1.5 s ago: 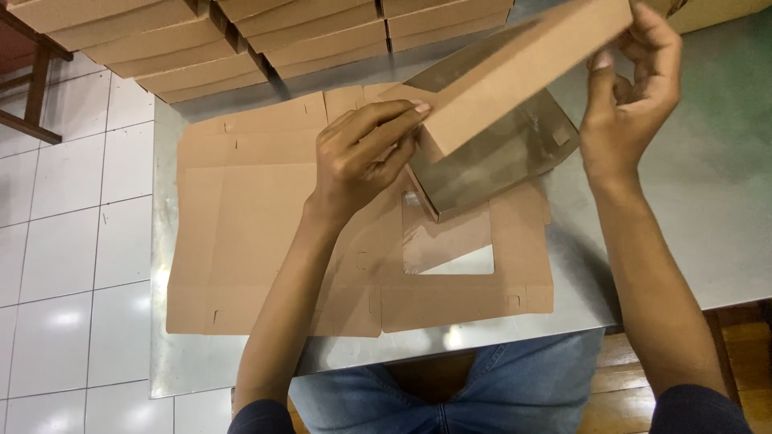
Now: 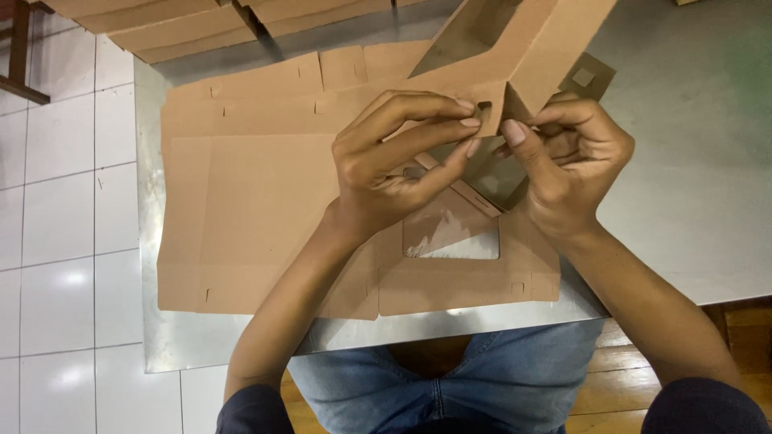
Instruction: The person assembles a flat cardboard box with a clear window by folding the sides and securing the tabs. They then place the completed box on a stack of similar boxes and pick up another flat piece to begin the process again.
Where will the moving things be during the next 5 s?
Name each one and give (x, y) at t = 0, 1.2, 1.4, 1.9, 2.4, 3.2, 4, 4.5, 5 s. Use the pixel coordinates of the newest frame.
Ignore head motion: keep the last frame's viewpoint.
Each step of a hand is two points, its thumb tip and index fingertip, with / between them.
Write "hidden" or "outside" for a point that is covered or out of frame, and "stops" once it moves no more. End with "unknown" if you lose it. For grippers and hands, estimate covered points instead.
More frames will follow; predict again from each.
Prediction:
left hand: (477, 133)/(473, 123) (482, 138)/(481, 124) (483, 136)/(482, 125) (482, 133)/(481, 128) (484, 132)/(482, 130) (484, 132)/(486, 122) (488, 131)/(482, 142) (490, 137)/(483, 138) (495, 151)/(517, 138)
right hand: (506, 121)/(529, 126) (509, 130)/(522, 131) (507, 128)/(521, 130) (506, 129)/(525, 132) (511, 129)/(528, 131) (498, 134)/(508, 131) (509, 134)/(513, 130) (507, 136)/(500, 133) (507, 142)/(510, 148)

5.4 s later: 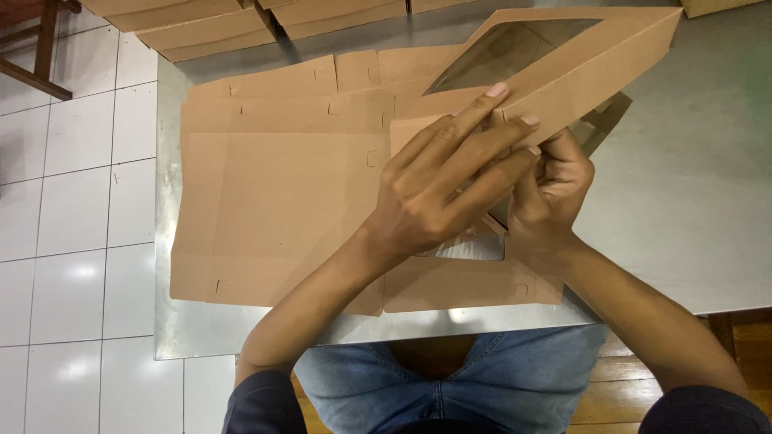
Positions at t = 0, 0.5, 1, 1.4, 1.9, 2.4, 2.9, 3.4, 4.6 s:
brown cardboard box with clear window: (525, 106) (520, 111) (525, 117) (534, 120) (442, 116) (439, 122) (442, 150) (441, 146) (403, 105)
left hand: (523, 145)/(528, 154) (519, 164)/(537, 159) (523, 159)/(537, 155) (442, 125)/(488, 59) (285, 44)/outside (339, 102)/(330, 86) (344, 141)/(339, 97) (338, 178)/(323, 112) (452, 218)/(428, 159)
right hand: (507, 145)/(506, 135) (492, 151)/(498, 163) (481, 156)/(486, 150) (476, 156)/(467, 141) (590, 114)/(578, 114) (524, 83)/(533, 108) (526, 106)/(500, 67) (506, 137)/(491, 74) (477, 140)/(463, 91)

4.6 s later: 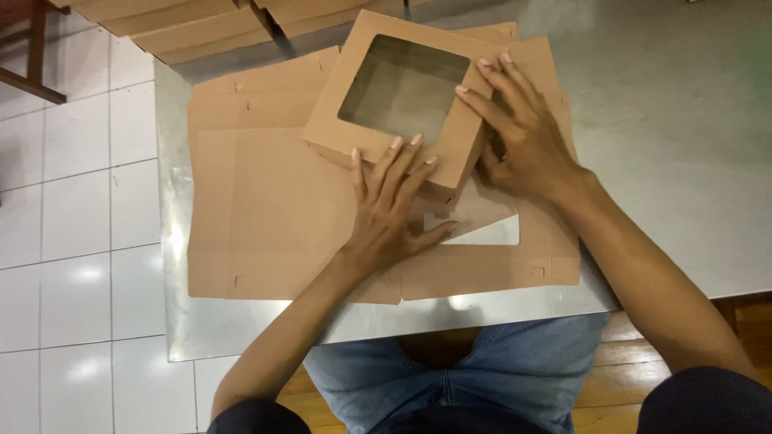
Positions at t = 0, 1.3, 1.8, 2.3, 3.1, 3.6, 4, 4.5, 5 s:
brown cardboard box with clear window: (404, 106) (400, 100) (398, 96) (381, 94) outside outside outside outside outside
left hand: (456, 216)/(431, 159) (439, 192)/(434, 163) (446, 196)/(434, 163) (323, 129)/(282, 100) outside outside outside outside (378, 232)/(350, 171)
right hand: (478, 138)/(463, 90) (469, 140)/(455, 98) (479, 134)/(451, 91) (412, 172)/(433, 115) (26, 26)/outside outside outside outside (473, 150)/(469, 132)

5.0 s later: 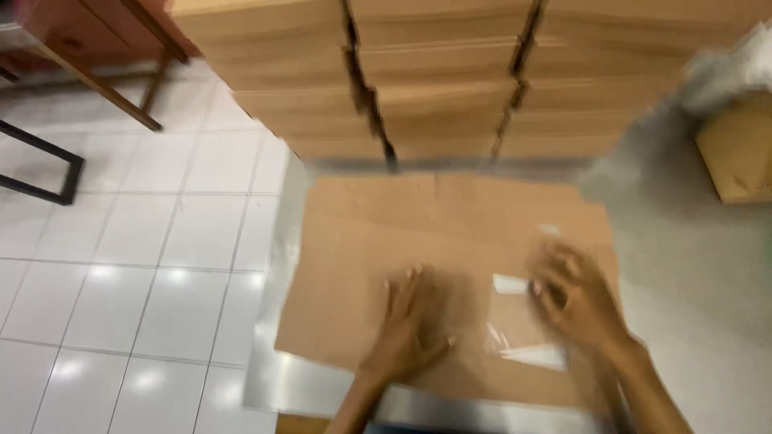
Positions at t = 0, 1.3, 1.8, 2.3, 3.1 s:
left hand: (451, 340)/(434, 284) (480, 313)/(450, 274) (502, 265)/(502, 227) (530, 258)/(541, 204) (523, 218)/(533, 213)
right hand: (535, 286)/(533, 271) (618, 282)/(622, 263) (615, 283)/(608, 260) (616, 278)/(612, 256) (618, 275)/(621, 269)

